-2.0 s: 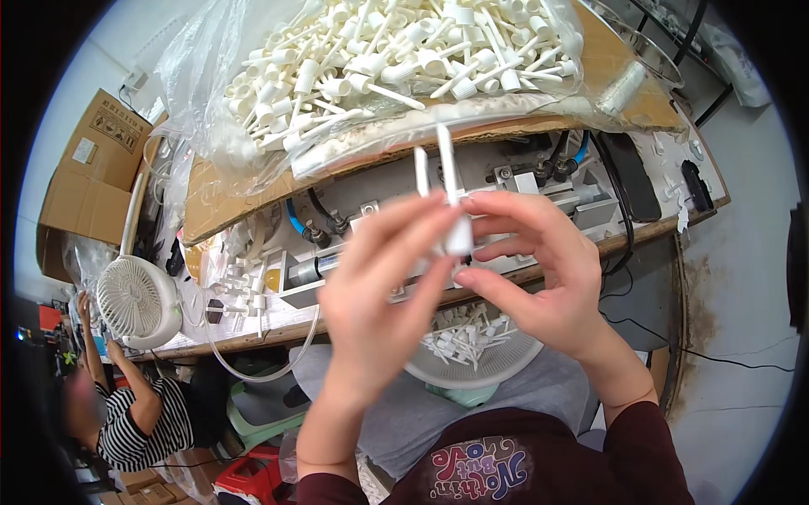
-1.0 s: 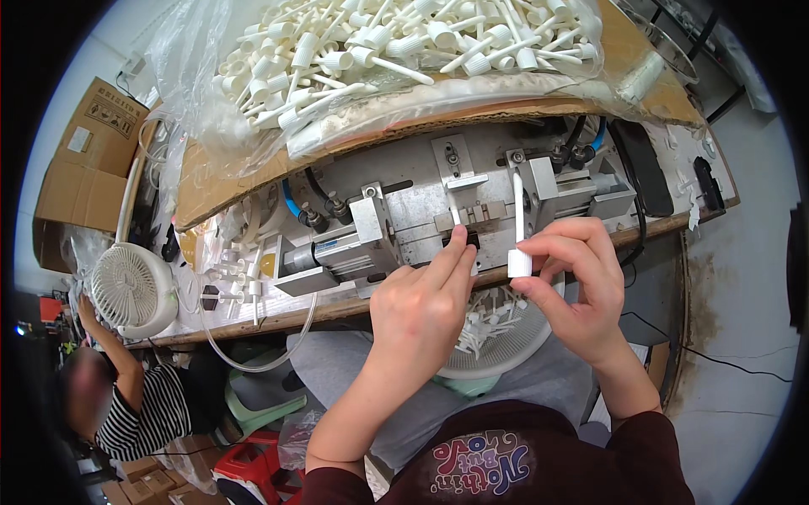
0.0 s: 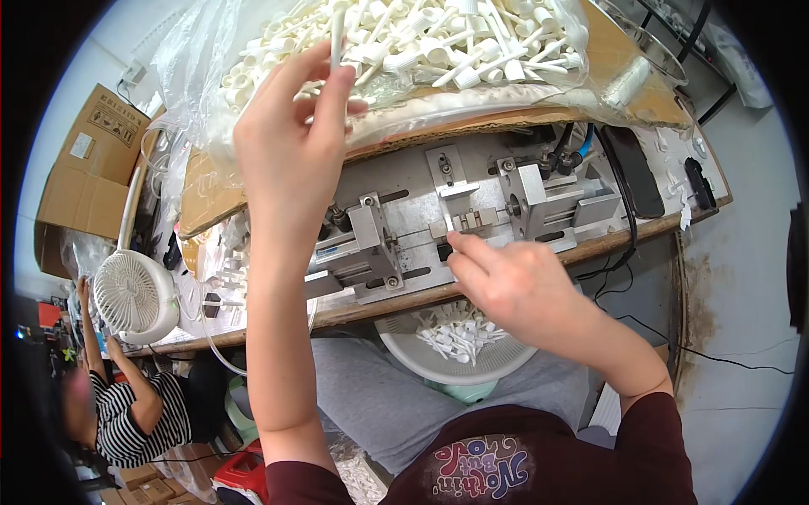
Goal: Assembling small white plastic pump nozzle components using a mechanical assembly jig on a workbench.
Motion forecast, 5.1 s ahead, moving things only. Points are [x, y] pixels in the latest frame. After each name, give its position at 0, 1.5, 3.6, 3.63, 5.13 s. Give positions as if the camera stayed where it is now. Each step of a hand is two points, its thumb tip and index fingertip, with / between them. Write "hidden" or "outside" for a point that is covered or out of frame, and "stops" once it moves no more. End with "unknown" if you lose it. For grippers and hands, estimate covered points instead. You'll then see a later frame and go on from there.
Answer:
white plastic pump nozzle: [336, 50] [467, 254] hidden hidden hidden
white plastic pump nozzle: hidden [492, 146] [447, 223] [446, 222] hidden
white plastic pump nozzle: hidden hidden [406, 77] [406, 74] [452, 284]
left hand: [352, 75]/[350, 74] [466, 304]/[459, 258] [416, 81]/[398, 56] [415, 79]/[394, 56] [454, 245]/[421, 177]
right hand: [471, 285]/[470, 265] [537, 166]/[510, 149] [473, 281]/[471, 268] [473, 282]/[473, 270] [504, 9]/[497, 5]

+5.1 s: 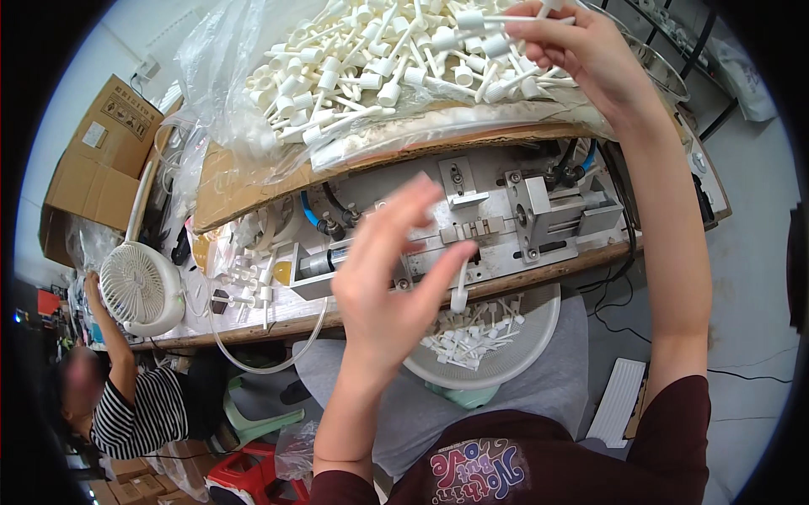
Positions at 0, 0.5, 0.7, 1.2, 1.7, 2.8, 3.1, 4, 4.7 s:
white plastic pump nozzle: [541, 15] [495, 217] [508, 215] [480, 256] [457, 233] [461, 245] hidden hidden hidden
white plastic pump nozzle: [499, 20] [461, 264] [486, 289] [423, 295] [416, 292] [408, 318] [471, 272] [464, 264] hidden
white plastic pump nozzle: hidden [456, 286] [463, 277] [412, 304] [399, 297] [369, 289] [408, 284] [442, 256] [454, 230]
left hand: [462, 250]/[435, 186] [485, 275]/[479, 239] [477, 279]/[486, 262] [414, 301]/[435, 297] [402, 290]/[423, 295] [379, 297]/[405, 303] [423, 296]/[440, 276] [453, 301]/[448, 268] [470, 288]/[465, 265]
right hand: [514, 31]/[508, 26] [486, 228]/[474, 232] [493, 222]/[479, 228] [488, 299]/[486, 271] [473, 291]/[465, 270] [473, 317]/[454, 289] [485, 315]/[475, 291] [549, 64]/[523, 50] [480, 83]/[471, 79]

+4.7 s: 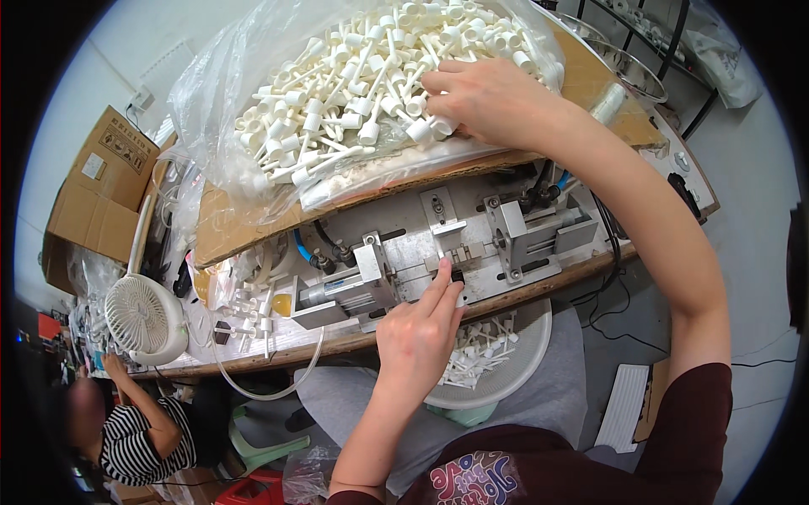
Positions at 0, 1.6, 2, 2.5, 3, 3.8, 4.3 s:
white plastic pump nozzle: hidden [519, 319] [493, 325] [445, 266] [449, 280] hidden hidden
white plastic pump nozzle: hidden [502, 293] [491, 300] [542, 276] [548, 290] [443, 255] hidden
white plastic pump nozzle: hidden hidden hidden hidden hidden [386, 165] [445, 267]
left hand: [459, 310]/[453, 289] [488, 330]/[471, 295] [482, 340]/[469, 304] [457, 316]/[459, 290] [457, 292]/[443, 267] [408, 179]/[393, 149] [452, 319]/[453, 296]
right hand: [458, 112]/[449, 110] [502, 296]/[488, 266] [494, 308]/[465, 272] [521, 302]/[509, 283] [537, 324]/[530, 290] [473, 314]/[457, 293] [480, 96]/[460, 85]

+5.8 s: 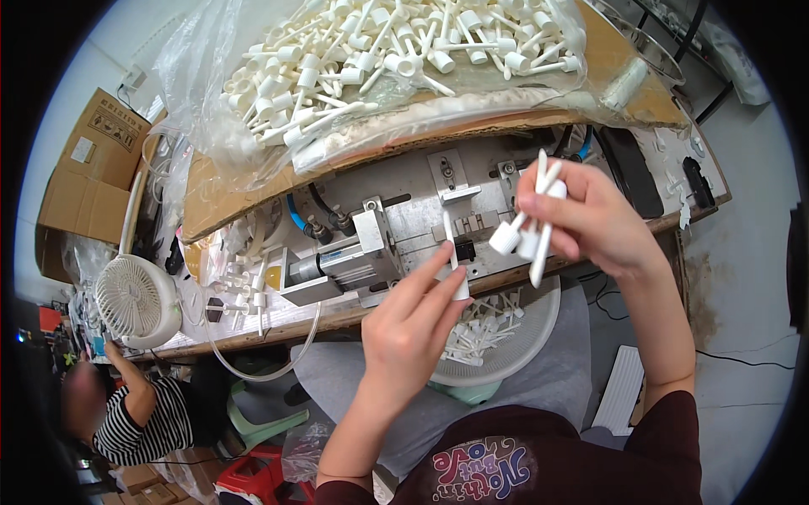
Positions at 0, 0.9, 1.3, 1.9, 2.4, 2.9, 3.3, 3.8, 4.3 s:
white plastic pump nozzle: [518, 221] [469, 260] [454, 233] hidden hidden hidden hidden hidden hidden
white plastic pump nozzle: [533, 221] [538, 270] [539, 281] [457, 260] [453, 231] hidden hidden hidden hidden
white plastic pump nozzle: [546, 234] [540, 284] [558, 293] [556, 290] [537, 237] [427, 253] [451, 226] [452, 223] hidden
white plastic pump nozzle: hidden hidden hidden hidden hidden hidden hidden [470, 61] [531, 189]
left hand: [461, 298]/[459, 269] [476, 307]/[476, 281] [466, 287]/[469, 260] [473, 298]/[468, 275] [473, 288]/[471, 254] [444, 295]/[444, 263] [465, 284]/[468, 259] [465, 282]/[465, 261] [432, 284]/[401, 200]
right hand: [524, 200]/[517, 204] [522, 250]/[516, 253] [539, 237]/[536, 259] [565, 226]/[539, 235] [557, 253]/[550, 200] [456, 105]/[451, 75] [413, 71]/[422, 50] [469, 71]/[466, 59] [539, 213]/[519, 183]

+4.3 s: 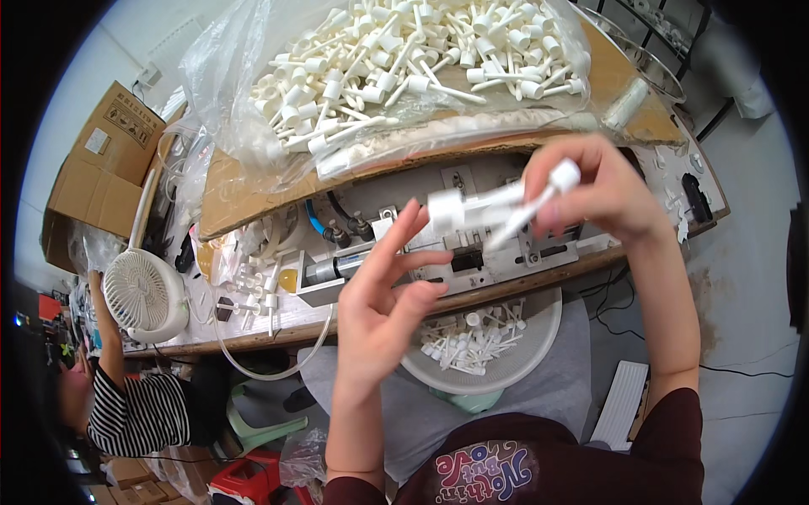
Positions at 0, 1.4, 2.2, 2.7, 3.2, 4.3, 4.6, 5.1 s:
white plastic pump nozzle: [470, 205] [464, 241] hidden hidden hidden hidden hidden hidden
white plastic pump nozzle: [480, 220] [477, 256] [457, 269] [463, 241] hidden hidden hidden hidden
white plastic pump nozzle: hidden [535, 252] [547, 250] [538, 255] [474, 277] hidden hidden hidden
white plastic pump nozzle: [538, 202] [561, 260] [567, 264] [557, 265] [537, 263] [491, 264] [471, 241] [465, 232]
left hand: [447, 285]/[420, 209] [472, 294]/[476, 268] [473, 308]/[463, 274] [477, 294]/[473, 266] [490, 312]/[487, 285] [430, 159]/[427, 133] [424, 87]/[431, 75] [430, 111]/[421, 98]
right hand: [545, 223]/[528, 196] [562, 275]/[555, 247] [565, 280]/[563, 254] [552, 283]/[550, 254] [529, 282]/[532, 253] [506, 305]/[503, 282] [494, 300]/[489, 283] [484, 300]/[481, 283]

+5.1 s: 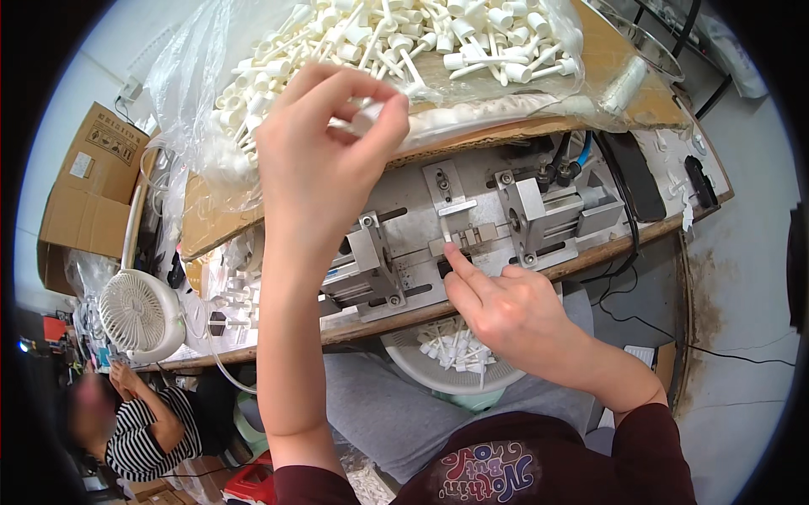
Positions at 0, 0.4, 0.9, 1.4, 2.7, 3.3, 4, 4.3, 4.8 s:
white plastic pump nozzle: [447, 236] [436, 267] hidden hidden hidden hidden hidden hidden hidden
white plastic pump nozzle: [367, 119] [372, 228] [447, 300] [440, 329] [467, 331] [454, 247] [447, 238] hidden hidden
white plastic pump nozzle: hidden hidden hidden hidden hidden hidden [457, 166] [460, 267] [448, 235]
pair of white plastic pump nozzles: hidden hidden hidden hidden hidden [427, 92] [489, 151] [506, 237] [541, 249]
left hand: [394, 107]/[384, 93] [391, 286]/[382, 241] [475, 348]/[460, 333] [471, 370]/[458, 362] [476, 360]/[469, 346] [469, 305]/[467, 278] [474, 297]/[464, 264] [470, 308]/[467, 280] [461, 302]/[461, 270]
right hand: [475, 305]/[470, 289] [428, 212]/[431, 183] [325, 69]/[293, 49] [348, 50]/[328, 36] [430, 56]/[421, 36] [432, 96]/[419, 78] [480, 180]/[475, 161] [505, 257]/[499, 229] [538, 269]/[527, 242]

